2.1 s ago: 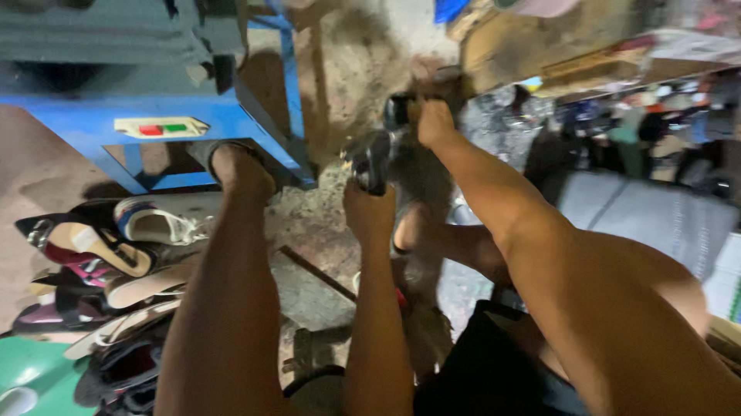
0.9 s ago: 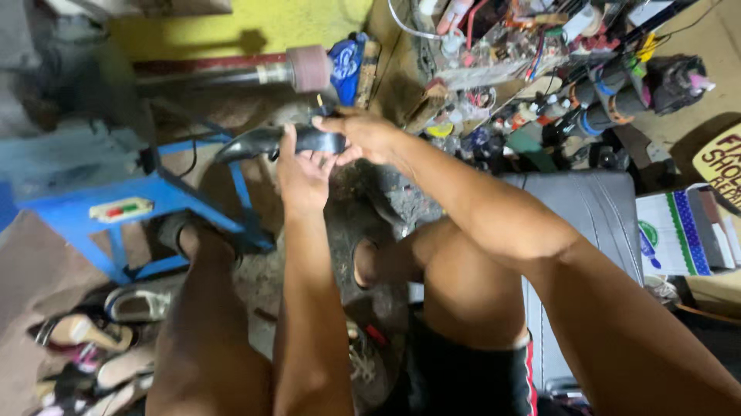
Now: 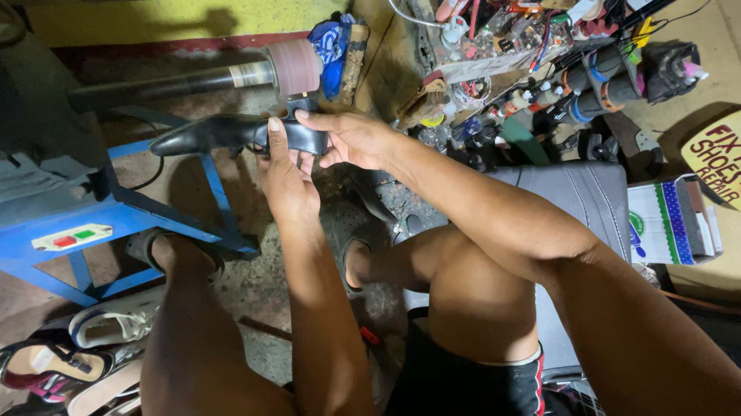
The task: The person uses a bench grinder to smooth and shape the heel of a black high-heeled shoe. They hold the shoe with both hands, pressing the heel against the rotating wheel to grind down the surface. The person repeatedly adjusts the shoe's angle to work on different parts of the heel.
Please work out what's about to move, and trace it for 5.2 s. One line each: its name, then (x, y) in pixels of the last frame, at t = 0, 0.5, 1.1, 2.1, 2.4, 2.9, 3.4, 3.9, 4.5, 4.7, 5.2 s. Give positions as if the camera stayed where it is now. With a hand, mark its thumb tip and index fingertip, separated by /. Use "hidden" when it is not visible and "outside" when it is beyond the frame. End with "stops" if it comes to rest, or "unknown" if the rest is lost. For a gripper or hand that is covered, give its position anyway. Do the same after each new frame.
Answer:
black high-heeled shoe: (243, 133) (243, 134) (232, 131) (233, 132) (229, 127) (228, 127) (232, 131) (234, 128) (243, 129) (240, 122) (235, 120)
left hand: (271, 126)/(272, 122) (271, 128)/(273, 122) (262, 125)/(264, 122) (259, 123)/(266, 120) (260, 120)/(267, 117) (258, 119)/(268, 118) (261, 123)/(269, 122) (262, 121)/(272, 117) (274, 125)/(283, 112) (272, 119)/(284, 107) (267, 118)/(274, 106)
right hand: (301, 114)/(293, 128) (301, 119)/(292, 111) (295, 116)/(284, 113) (289, 119)/(283, 110) (291, 115)/(284, 107) (291, 115)/(283, 108) (291, 117)/(279, 107) (293, 111)/(285, 105) (303, 118)/(288, 95) (302, 110)/(302, 82) (299, 108)/(289, 91)

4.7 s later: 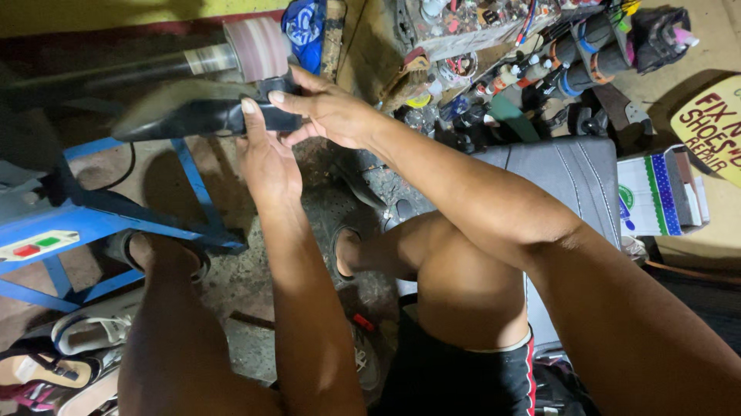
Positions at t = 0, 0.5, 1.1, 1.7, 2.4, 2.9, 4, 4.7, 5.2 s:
black high-heeled shoe: (211, 112) (205, 110) (210, 109) (212, 115) (199, 115) (199, 112) (268, 123) (274, 102) (275, 97)
left hand: (245, 107)/(258, 94) (239, 106)/(247, 93) (247, 105)/(259, 89) (243, 109)/(252, 93) (238, 111)/(237, 84) (243, 112)/(252, 95) (238, 119)/(272, 105) (292, 121)/(252, 90) (290, 111)/(248, 85)
right hand: (277, 96)/(276, 65) (273, 94)/(263, 76) (282, 96)/(274, 63) (277, 105)/(266, 72) (270, 102)/(253, 82) (275, 102)/(255, 75) (280, 135)/(271, 98) (278, 109)/(287, 94) (278, 98)/(287, 86)

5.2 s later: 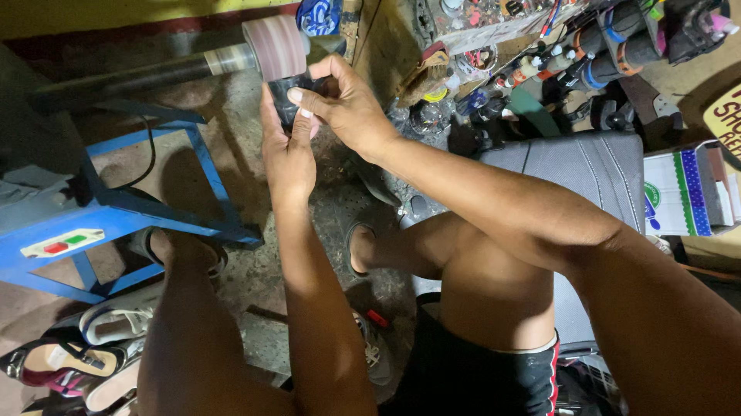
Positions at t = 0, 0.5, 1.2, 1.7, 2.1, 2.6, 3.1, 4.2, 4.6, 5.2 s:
black high-heeled shoe: (292, 95) (293, 95) (286, 97) (289, 96) (290, 96) (303, 111) (300, 104) (308, 101) (303, 97) (292, 94)
left hand: (306, 108)/(264, 83) (308, 108)/(267, 81) (305, 112)/(261, 78) (305, 113)/(262, 77) (308, 117)/(263, 82) (321, 131)/(289, 84) (320, 126)/(267, 86) (319, 125)/(285, 87) (319, 112)/(286, 86) (313, 96)/(282, 77)
right hand: (294, 96)/(303, 83) (299, 95)/(307, 80) (291, 102)/(302, 86) (294, 105)/(301, 85) (298, 109)/(303, 89) (313, 125)/(314, 101) (312, 119)/(313, 97) (324, 113)/(317, 90) (316, 112)/(307, 83) (306, 87)/(300, 66)

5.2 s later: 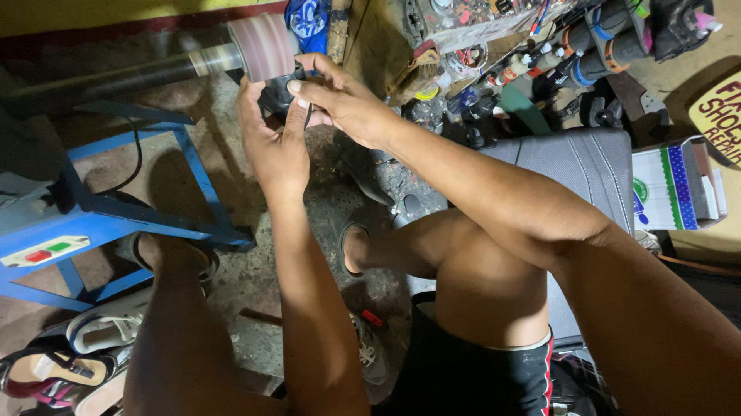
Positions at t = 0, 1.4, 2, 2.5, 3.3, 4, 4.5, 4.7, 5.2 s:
black high-heeled shoe: (281, 95) (275, 96) (280, 96) (281, 96) (295, 89) (309, 88) (317, 88) (309, 87) (303, 92)
left hand: (303, 96)/(270, 77) (293, 103)/(253, 81) (298, 111)/(255, 81) (298, 114)/(254, 82) (313, 108)/(273, 78) (325, 104)/(285, 76) (332, 105)/(291, 75) (323, 100)/(285, 74) (314, 109)/(281, 78)
right hand: (296, 88)/(290, 66) (287, 95)/(283, 72) (291, 109)/(285, 73) (292, 109)/(288, 76) (309, 101)/(302, 67) (322, 96)/(316, 66) (329, 94)/(324, 65) (323, 89)/(316, 66) (320, 100)/(312, 73)

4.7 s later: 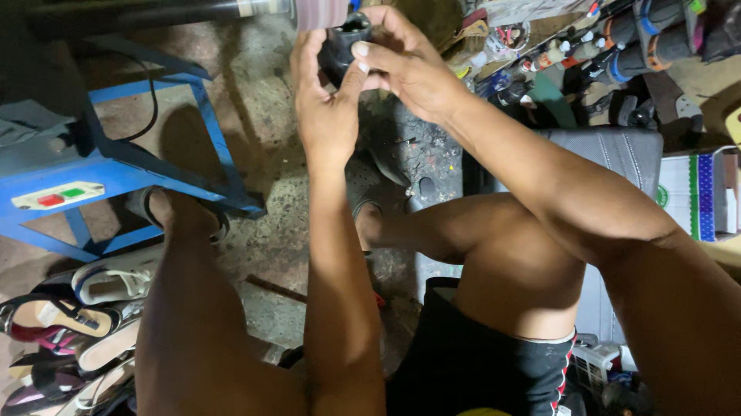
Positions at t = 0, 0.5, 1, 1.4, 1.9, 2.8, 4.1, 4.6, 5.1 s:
black high-heeled shoe: (344, 49) (337, 53) (319, 90) (328, 123) (286, 213) (325, 248) stops
black high-heeled shoe: (387, 159) (387, 159) (387, 159) (387, 159) (381, 139) (449, 111) (328, 147) (344, 139) (288, 103)
left hand: (359, 64)/(321, 29) (350, 71)/(317, 34) (300, 91)/(306, 96) (331, 127)/(317, 117) (337, 224)/(309, 209) (83, 365)/(35, 328) (298, 219)/(215, 124) (333, 177)/(318, 123) (278, 109)/(250, 108)
right hand: (361, 50)/(356, 25) (357, 63)/(351, 32) (338, 125)/(325, 90) (345, 109)/(330, 106) (369, 152)/(378, 120) (454, 121)/(458, 41) (332, 112)/(337, 77) (366, 138)/(376, 57) (310, 84)/(319, 71)

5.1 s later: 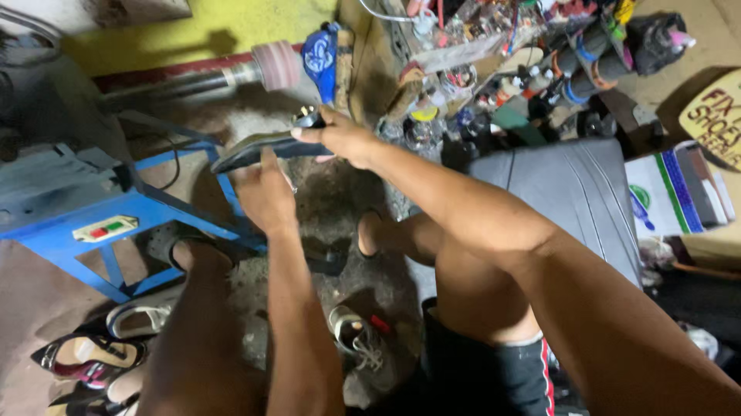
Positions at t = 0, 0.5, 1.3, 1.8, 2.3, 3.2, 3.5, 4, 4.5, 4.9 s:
black high-heeled shoe: (276, 148) (237, 131) (235, 125) (239, 122) (241, 120) (243, 119) (243, 117) (244, 117) (246, 112) (250, 125)
left hand: (269, 154)/(249, 158) (254, 131)/(273, 125) (256, 126)/(269, 119) (264, 125)/(279, 119) (264, 121)/(279, 116) (265, 121)/(276, 115) (264, 119)/(275, 112) (267, 119)/(277, 110) (267, 117)/(273, 110) (273, 134)/(288, 116)
right hand: (292, 132)/(301, 124) (273, 119)/(287, 109) (268, 108)/(297, 93) (279, 109)/(298, 99) (279, 106)/(300, 96) (279, 106)/(308, 92) (279, 102)/(308, 89) (284, 105)/(297, 81) (283, 102)/(295, 81) (288, 124)/(285, 99)

